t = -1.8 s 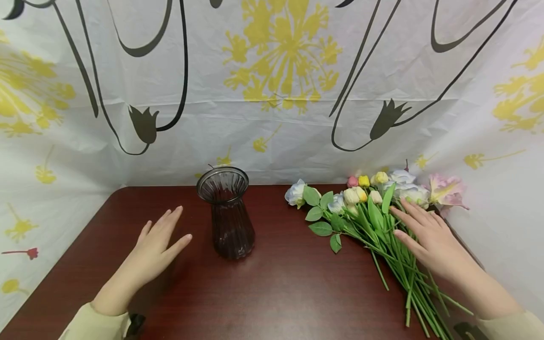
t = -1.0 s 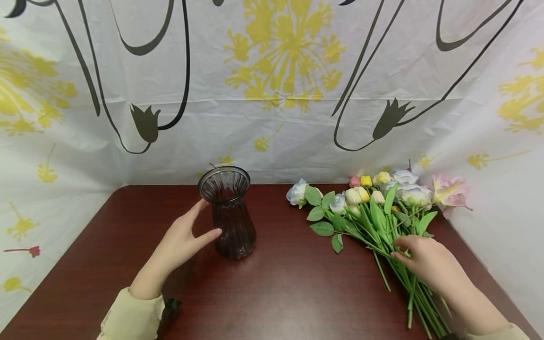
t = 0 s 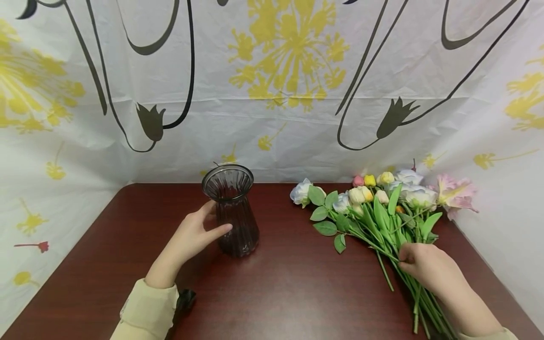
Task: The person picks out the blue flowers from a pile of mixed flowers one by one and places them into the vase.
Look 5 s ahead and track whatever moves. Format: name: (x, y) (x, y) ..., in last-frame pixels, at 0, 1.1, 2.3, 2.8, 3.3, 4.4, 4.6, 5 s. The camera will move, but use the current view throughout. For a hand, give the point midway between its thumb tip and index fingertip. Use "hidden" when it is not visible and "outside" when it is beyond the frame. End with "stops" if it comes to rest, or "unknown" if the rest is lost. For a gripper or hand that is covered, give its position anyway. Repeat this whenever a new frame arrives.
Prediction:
pale blue rose with leafy stem: (335, 217) (335, 217) (334, 220) (330, 225) (322, 234) (325, 216) (328, 207) (335, 193)
right hand: (405, 265) (406, 262) (411, 264) (408, 263) (399, 259) (396, 250) (397, 246) (396, 240)

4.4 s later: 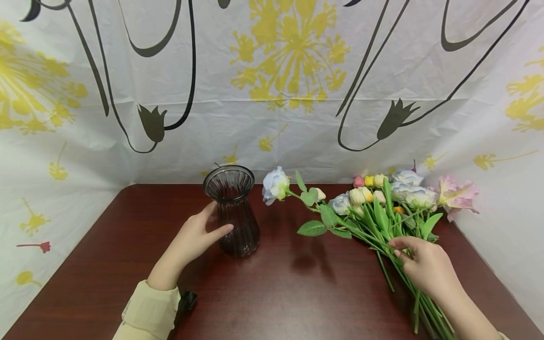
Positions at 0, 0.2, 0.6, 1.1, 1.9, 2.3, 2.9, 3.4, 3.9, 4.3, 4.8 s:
pale blue rose with leafy stem: (326, 216) (328, 208) (335, 194) (345, 167) (346, 155) (345, 153) (339, 146) (327, 143) (303, 139) (278, 147) (255, 159)
left hand: (233, 212) (233, 211) (233, 211) (232, 210) (227, 206) (211, 192) (202, 174) (219, 179) (255, 188) (274, 190) (285, 198)
right hand: (396, 250) (398, 246) (396, 241) (393, 229) (384, 225) (380, 225) (371, 221) (359, 217) (339, 218) (325, 224) (313, 232)

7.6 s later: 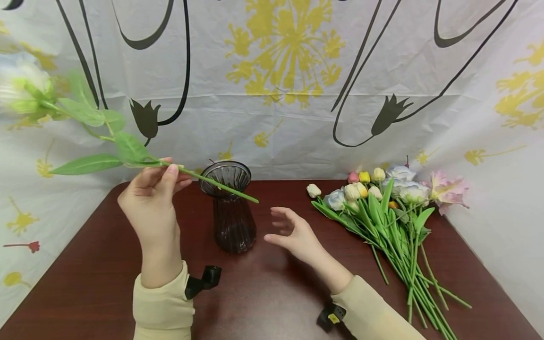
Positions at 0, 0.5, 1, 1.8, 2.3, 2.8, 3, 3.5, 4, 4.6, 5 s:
pale blue rose with leafy stem: (123, 149) (102, 153) (89, 155) (112, 151) (155, 147) (172, 141) (174, 142) (182, 143) (188, 148) (200, 154) (211, 171)
left hand: (181, 163) (163, 161) (153, 161) (169, 160) (197, 165) (205, 169) (207, 171) (213, 174) (217, 179) (221, 182) (222, 182)
right hand: (273, 224) (261, 219) (253, 219) stops

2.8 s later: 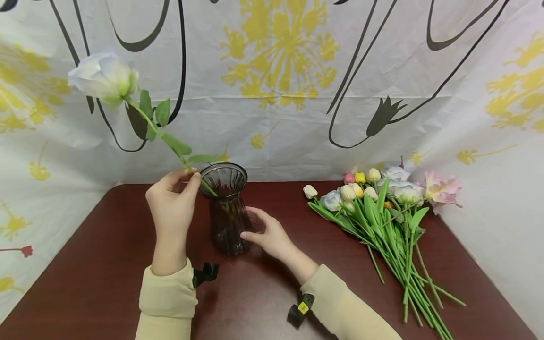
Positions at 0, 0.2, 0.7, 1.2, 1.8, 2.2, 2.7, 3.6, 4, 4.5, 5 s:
pale blue rose with leafy stem: (168, 144) (171, 145) (178, 145) (184, 150) (197, 156) (208, 173) (204, 174) (196, 175) (201, 175) stops
left hand: (202, 171) (204, 173) (210, 176) (214, 181) (217, 184) (219, 184) (216, 183) (208, 182) (212, 186) (229, 200) (228, 202)
right hand: (247, 220) (247, 221) (247, 220) (247, 220) (247, 220) (248, 220) (248, 220) (248, 221) (249, 220) (254, 219) (266, 213)

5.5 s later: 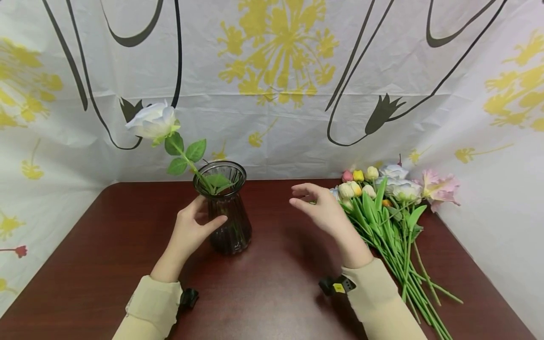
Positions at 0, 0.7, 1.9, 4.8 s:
right hand: (295, 196) (366, 186) (398, 213) (428, 231)

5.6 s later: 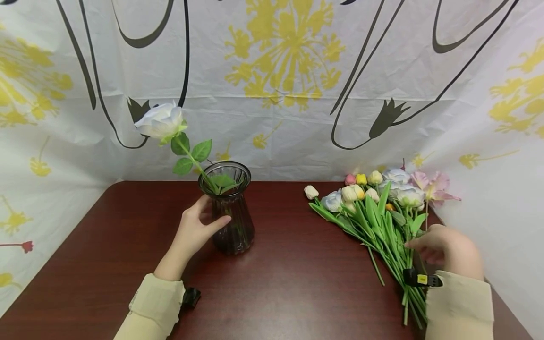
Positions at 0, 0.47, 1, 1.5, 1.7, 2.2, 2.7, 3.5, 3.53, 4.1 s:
right hand: (417, 248) (413, 253) (417, 253) (417, 248) (417, 245) (416, 249) (417, 252) (422, 246) (423, 246) (431, 236)

